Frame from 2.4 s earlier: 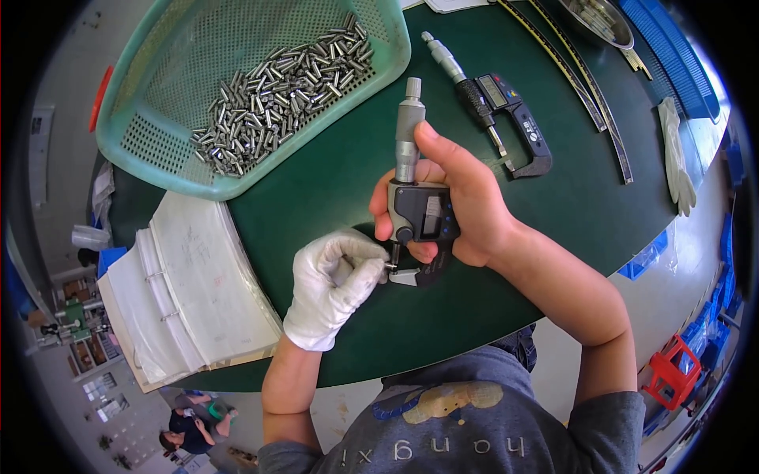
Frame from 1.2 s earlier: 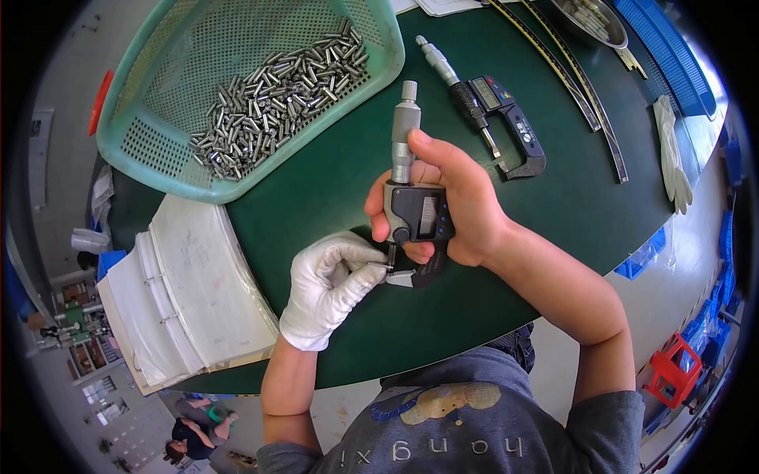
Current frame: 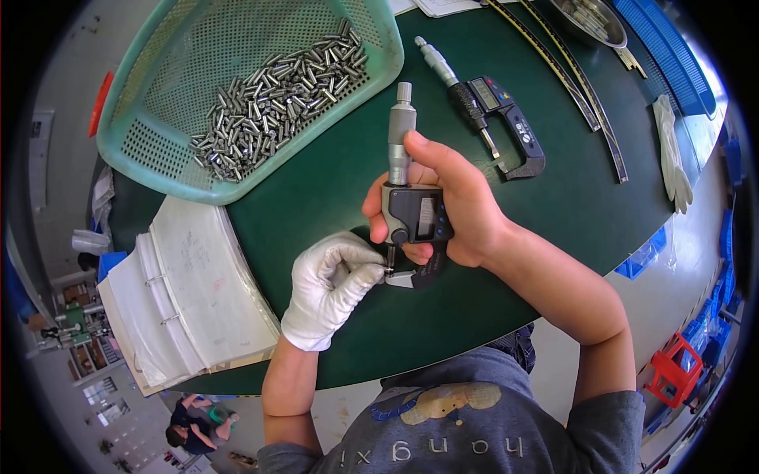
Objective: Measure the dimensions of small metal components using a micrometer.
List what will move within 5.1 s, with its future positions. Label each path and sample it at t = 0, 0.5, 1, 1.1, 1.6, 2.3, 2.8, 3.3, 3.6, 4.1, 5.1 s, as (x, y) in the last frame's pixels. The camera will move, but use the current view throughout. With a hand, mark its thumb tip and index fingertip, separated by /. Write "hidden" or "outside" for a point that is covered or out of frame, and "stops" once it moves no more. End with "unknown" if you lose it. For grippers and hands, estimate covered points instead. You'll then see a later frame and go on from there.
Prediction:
grey digital micrometer: (409, 207) (411, 208) (410, 207) (410, 208) (409, 207) (410, 212) (408, 211) (407, 210) (407, 210) (413, 212) (446, 189)
left hand: (383, 272)/(377, 264) (384, 269)/(378, 265) (384, 271)/(378, 264) (382, 270)/(376, 263) (381, 272)/(374, 265) (383, 275)/(377, 265) (381, 275)/(376, 266) (381, 275)/(376, 263) (378, 276)/(374, 265) (384, 276)/(379, 265) (375, 244)/(383, 232)
right hand: (418, 128)/(373, 212) (421, 131)/(374, 210) (416, 129)/(374, 212) (416, 127)/(374, 213) (421, 128)/(371, 207) (409, 133)/(373, 220) (420, 133)/(371, 213) (413, 129)/(371, 216) (416, 131)/(370, 213) (417, 131)/(373, 216) (463, 163)/(421, 157)

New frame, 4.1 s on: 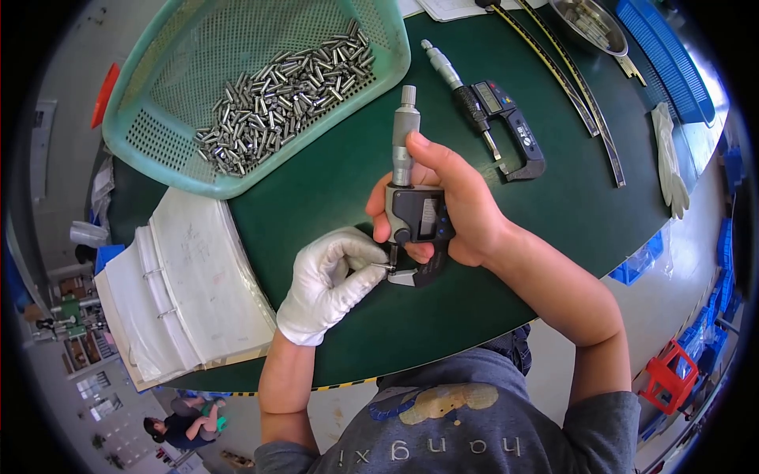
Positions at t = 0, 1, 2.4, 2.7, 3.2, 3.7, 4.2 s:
grey digital micrometer: (412, 209) (444, 187) (414, 206) (418, 205) (420, 199) (409, 208) (426, 197)
left hand: (382, 273)/(377, 261) (374, 240)/(382, 228) (390, 232)/(397, 220) (380, 221)/(391, 208) (388, 220)/(386, 205) (370, 229)/(377, 215) (376, 266)/(378, 254)
right hand: (417, 130)/(373, 212) (460, 162)/(421, 157) (406, 222)/(405, 193) (402, 217)/(401, 186) (402, 215)/(401, 180) (397, 217)/(396, 187) (445, 127)/(398, 182)

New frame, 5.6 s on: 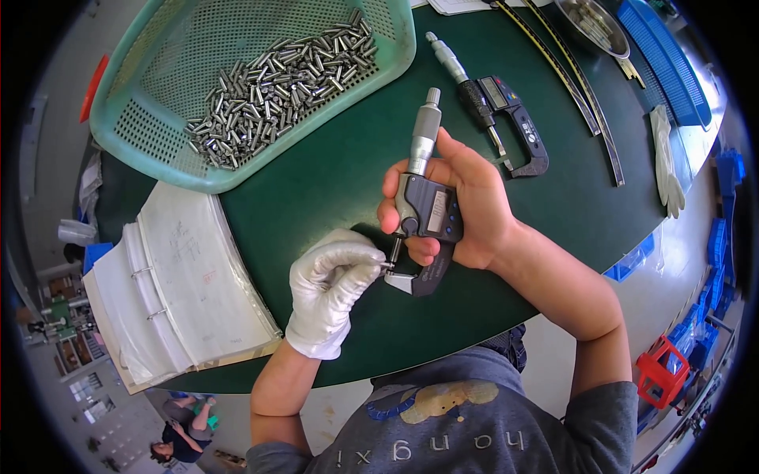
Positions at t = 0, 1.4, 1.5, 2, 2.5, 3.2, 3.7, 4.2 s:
left hand: (378, 270)/(377, 261) (381, 271)/(376, 260) (382, 271)/(377, 261) (370, 255)/(372, 251) (374, 260)/(374, 256) stops

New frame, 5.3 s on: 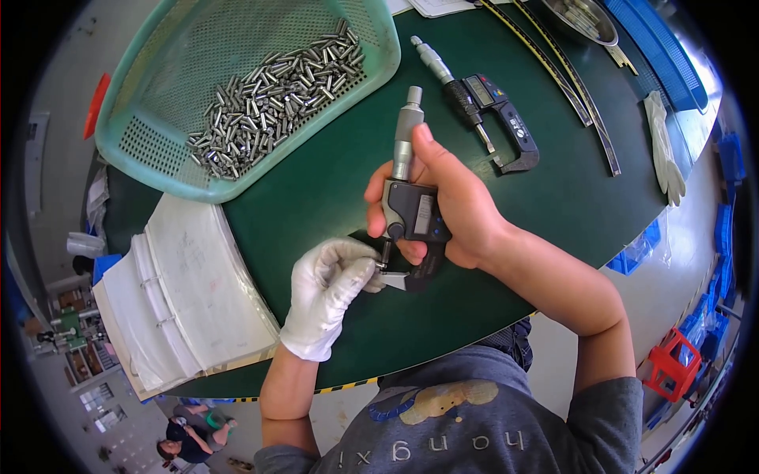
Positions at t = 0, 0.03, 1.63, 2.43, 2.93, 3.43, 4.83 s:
grey digital micrometer: (408, 205) (408, 206) (418, 207) (407, 218) (413, 202) (403, 220) (407, 203)
small steel pin: (379, 264) (380, 265) (389, 230) (374, 242) hidden hidden hidden
left hand: (368, 265)/(368, 257) (368, 265)/(369, 257) (383, 239)/(383, 226) (375, 246)/(365, 237) (314, 199)/(323, 198) (279, 56)/(275, 48) (317, 239)/(312, 225)
right hand: (421, 123)/(375, 203) (423, 122)/(375, 202) (409, 225)/(403, 189) (387, 232)/(390, 205) (411, 169)/(387, 191) (387, 190)/(373, 204) (420, 141)/(379, 192)

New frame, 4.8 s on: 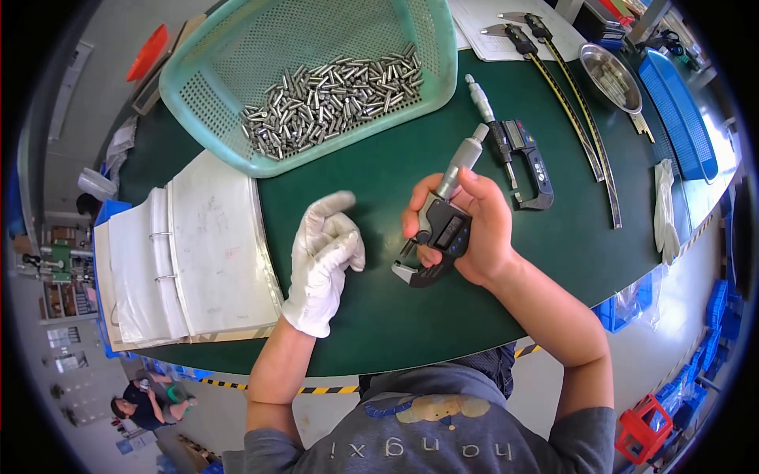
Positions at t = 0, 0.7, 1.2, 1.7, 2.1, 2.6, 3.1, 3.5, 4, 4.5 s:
grey digital micrometer: (440, 218) (440, 229) (441, 230) (441, 231) (440, 232) (440, 231) (440, 231) (438, 231) (443, 222) (469, 238)
left hand: (351, 232)/(347, 219) (361, 258)/(359, 249) (387, 278)/(385, 268) (393, 284)/(389, 275) (392, 286)/(389, 276) (394, 287)/(391, 277) (385, 277)/(387, 268) (388, 280)/(387, 269) (399, 273)/(401, 266) (422, 283)/(429, 271)
right hand: (463, 168)/(417, 203) (470, 176)/(415, 213) (470, 168)/(415, 215) (462, 166)/(413, 219) (471, 163)/(413, 220) (467, 158)/(414, 221) (470, 161)/(411, 220) (468, 160)/(411, 219) (471, 158)/(417, 210) (497, 168)/(446, 211)

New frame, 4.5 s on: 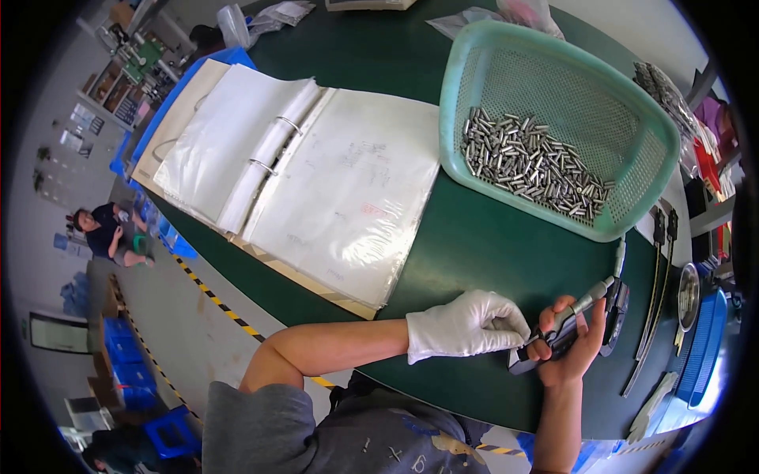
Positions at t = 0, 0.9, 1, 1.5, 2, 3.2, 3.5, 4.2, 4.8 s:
grey digital micrometer: (560, 331) (548, 313) (548, 313) (553, 314) (557, 317) (553, 314) stops
left hand: (517, 343)/(523, 336) (497, 326)/(499, 319) (498, 325)/(500, 319) (497, 326)/(498, 321) (505, 320)/(494, 321) (499, 325)/(496, 320) (500, 324)/(494, 320) (498, 325)/(493, 321) (503, 321)/(497, 319)
right hand: (605, 297)/(564, 304) (590, 282)/(539, 289) (587, 284)/(540, 291) (595, 281)/(543, 295) (601, 284)/(545, 298) (594, 280)/(543, 295) stops

